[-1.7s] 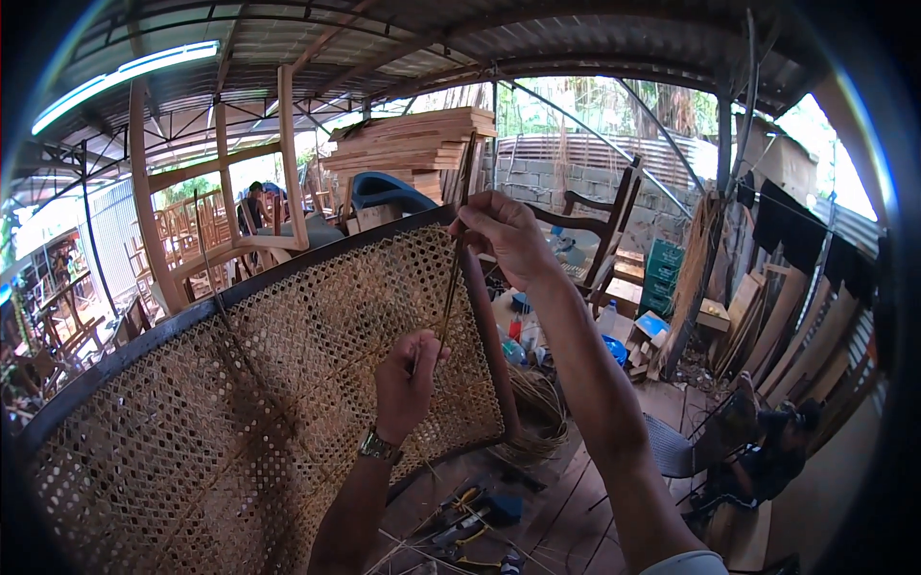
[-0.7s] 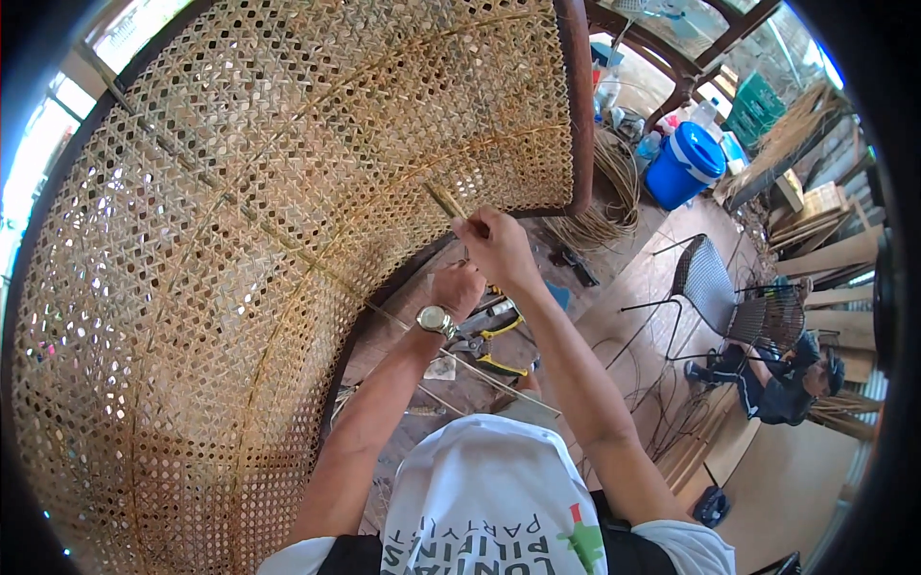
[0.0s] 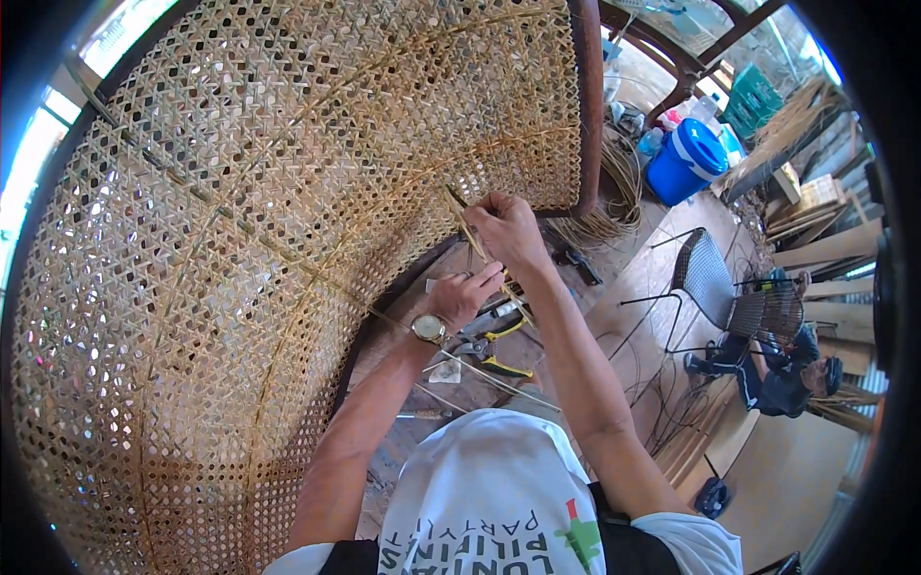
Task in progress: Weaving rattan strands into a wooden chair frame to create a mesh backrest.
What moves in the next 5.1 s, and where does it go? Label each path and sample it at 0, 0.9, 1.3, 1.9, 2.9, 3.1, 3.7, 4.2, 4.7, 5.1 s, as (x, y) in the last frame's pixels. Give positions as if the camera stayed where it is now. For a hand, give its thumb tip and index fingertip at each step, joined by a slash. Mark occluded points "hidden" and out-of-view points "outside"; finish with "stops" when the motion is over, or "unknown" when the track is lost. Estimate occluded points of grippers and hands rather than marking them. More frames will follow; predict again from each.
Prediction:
long thin rattan strands: (463, 213) (455, 213) (451, 205) (467, 194) (475, 204) (481, 210) (486, 212) (483, 214) (473, 241) (478, 213)
left hand: (461, 294)/(473, 285) (491, 346)/(491, 341) (489, 343)/(491, 339) (468, 349)/(460, 319) (425, 182)/(419, 181) (461, 183)/(455, 193) (463, 167)/(461, 163) (464, 175)/(461, 169) (486, 175)/(476, 167) (476, 160)/(467, 156)
right hand: (448, 218)/(450, 226) (440, 235)/(439, 244) (431, 224)/(431, 234) (440, 202)/(442, 211) (463, 221)/(465, 216) (467, 225)/(468, 219) (467, 219)/(473, 218) (469, 220)/(473, 218) (459, 212)/(464, 213) (464, 205)/(469, 205)

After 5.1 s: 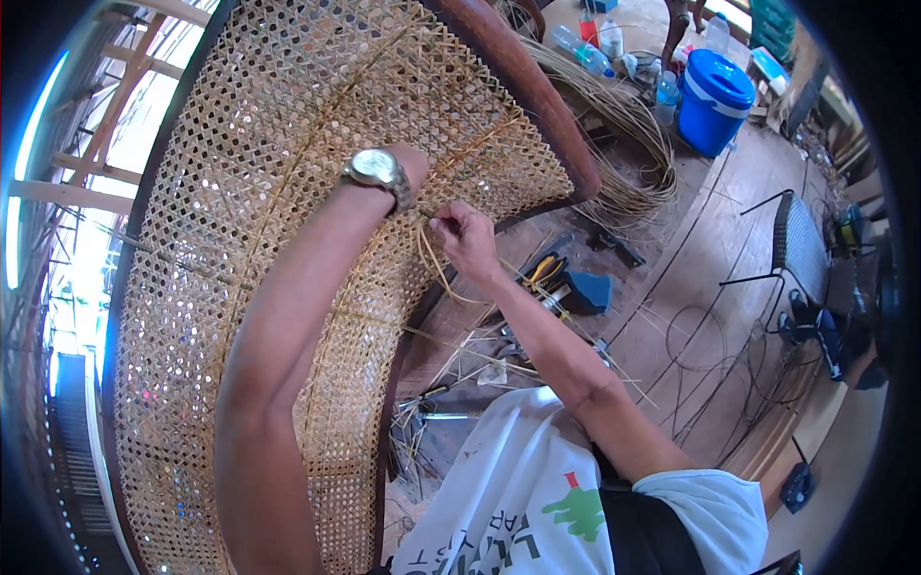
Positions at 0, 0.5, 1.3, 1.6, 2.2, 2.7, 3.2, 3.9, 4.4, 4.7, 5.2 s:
long thin rattan strands: (426, 230) (429, 226) (437, 218) (430, 220) (410, 216) (442, 237) (454, 253) (447, 244) (369, 191) (366, 188) (359, 189)
small dark-handled knife: hidden (420, 207) (399, 198) (404, 204) (360, 190) (371, 207) (368, 202) (357, 188) (252, 141) (248, 156) (236, 160)
left hand: (381, 196)/(378, 192) (371, 204)/(368, 208) (380, 214)/(366, 211) (378, 218)/(369, 218) (350, 195)/(339, 197) (366, 207)/(361, 207) (368, 207)/(358, 206) (353, 194)/(341, 201) (259, 139)/(246, 148) (251, 146)/(245, 154) (243, 154)/(242, 169)
right hand: (410, 228)/(415, 225) (415, 223)/(413, 218) (422, 218)/(421, 217) (422, 228)/(431, 228) (397, 222)/(416, 230) (459, 263)/(467, 266) (489, 304)/(486, 310) (496, 300)/(505, 302) (436, 254)/(446, 258) (444, 248)/(449, 248) (444, 247)/(446, 250)

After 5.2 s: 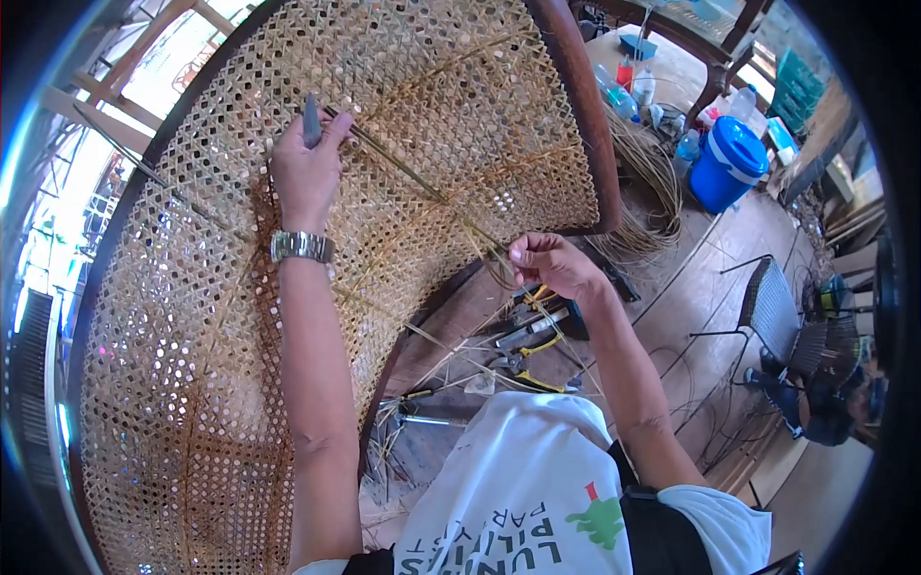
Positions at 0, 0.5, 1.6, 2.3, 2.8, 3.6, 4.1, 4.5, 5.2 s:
long thin rattan strands: (429, 188) (429, 193) (409, 149) (441, 190) (442, 198) (440, 177) (423, 171) (411, 159) (398, 153)
small dark-handled knife: (311, 121) (306, 127) (276, 55) (391, 176) (389, 188) (406, 151) (372, 148) (351, 122) (311, 101)
left hand: (322, 116)/(312, 132) (319, 121)/(312, 132) (284, 47)/(279, 61) (393, 165)/(386, 175) (387, 180)/(386, 191) (405, 144)/(395, 163) (377, 138)/(377, 149) (358, 112)/(355, 126) (322, 94)/(318, 112)
right hand: (488, 261)/(488, 265) (466, 284)/(467, 281) (445, 235)/(457, 242) (466, 243)/(460, 246) (468, 262)/(473, 268) (444, 228)/(458, 234) (442, 231)/(450, 244) (427, 223)/(441, 199) (429, 228)/(441, 199)

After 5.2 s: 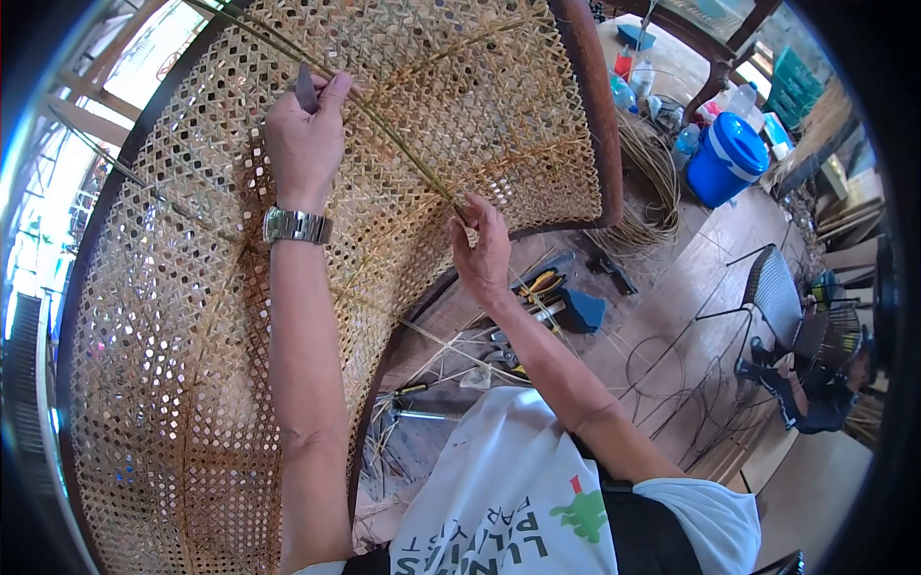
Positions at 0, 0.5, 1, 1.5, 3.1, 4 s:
long thin rattan strands: (403, 147) (374, 155) (391, 117) (344, 90) (391, 151) (246, 179)
small dark-handled knife: (307, 88) (228, 88) (231, 5) (157, 31) hidden (91, 149)
blue sponge: (583, 308) (583, 308) (583, 308) (583, 308) (555, 282) (480, 219)
left hand: (319, 79)/(314, 99) (244, 71)/(241, 84) (259, 10)/(255, 21) (195, 24)/(197, 36) (239, 10)/(217, 23) (91, 176)/(87, 180)
right hand: (433, 227)/(448, 197) (477, 317)/(519, 262) (494, 256)/(496, 230) (373, 164)/(377, 158) (502, 288)/(503, 254) (422, 245)/(404, 240)

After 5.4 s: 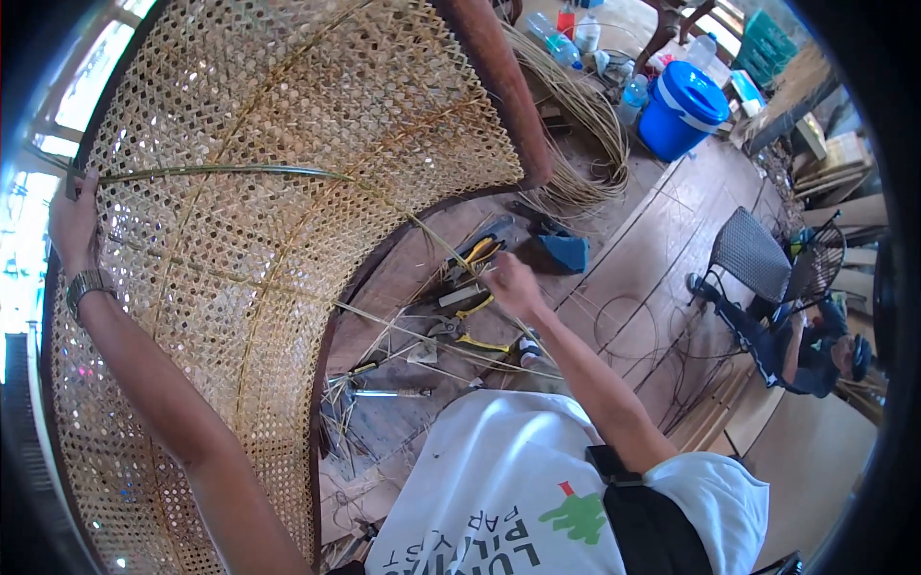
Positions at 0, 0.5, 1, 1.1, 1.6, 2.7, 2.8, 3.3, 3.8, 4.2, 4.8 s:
long thin rattan strands: (324, 174) (375, 205) (321, 227) (299, 237) (45, 429) (374, 219) (373, 217) (368, 215) (354, 226) (356, 233) (347, 240)
small dark-handled knife: (72, 183) hidden hidden hidden hidden hidden hidden (440, 348) (284, 299) (301, 216) hidden
right hand: (461, 278)/(470, 262) (539, 404)/(541, 404) (619, 463)/(623, 459) (619, 416)/(624, 406) (105, 299)/(89, 211) (363, 271)/(371, 264) (357, 265)/(366, 257) (350, 231)/(354, 226) (335, 229)/(344, 227) (333, 227)/(342, 231) (327, 210)/(334, 219)

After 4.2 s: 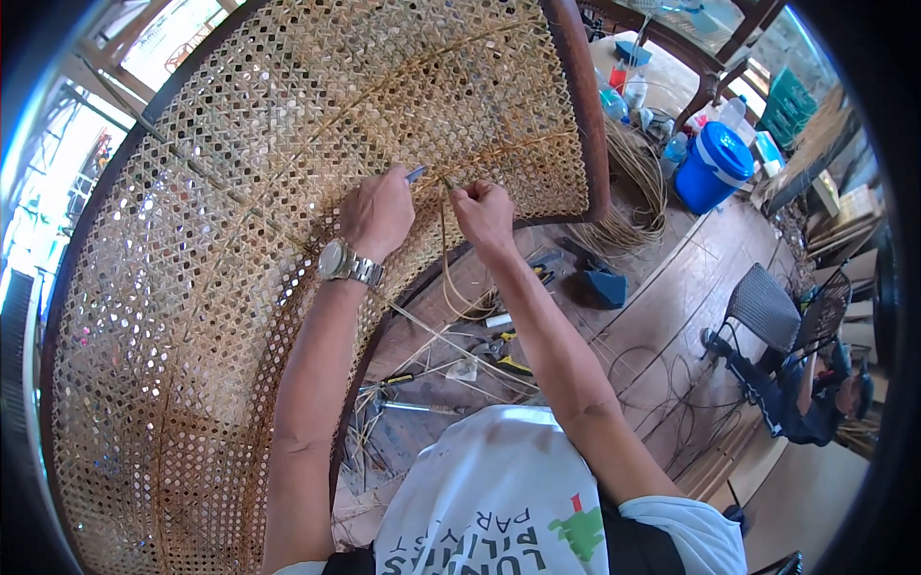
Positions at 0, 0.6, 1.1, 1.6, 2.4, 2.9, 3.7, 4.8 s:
long thin rattan strands: (446, 208) (431, 218) (441, 210) (436, 187) (498, 251) (490, 271) (520, 243) (532, 266)
small dark-handled knife: (414, 175) hidden hidden hidden (405, 245) (412, 336) (454, 291) (430, 202)
left hand: (375, 183)/(373, 191) (395, 164)/(391, 171) (401, 147)/(392, 147) (395, 151)/(388, 146) (395, 254)/(398, 248) (403, 352)/(402, 345) (437, 303)/(429, 300) (411, 217)/(399, 208)
right hand: (429, 199)/(432, 206) (418, 187)/(421, 198) (424, 184)/(427, 195) (419, 177)/(421, 187) (620, 286)/(615, 295) (535, 347)/(539, 352) (609, 330)/(614, 339) (614, 376)/(613, 380)

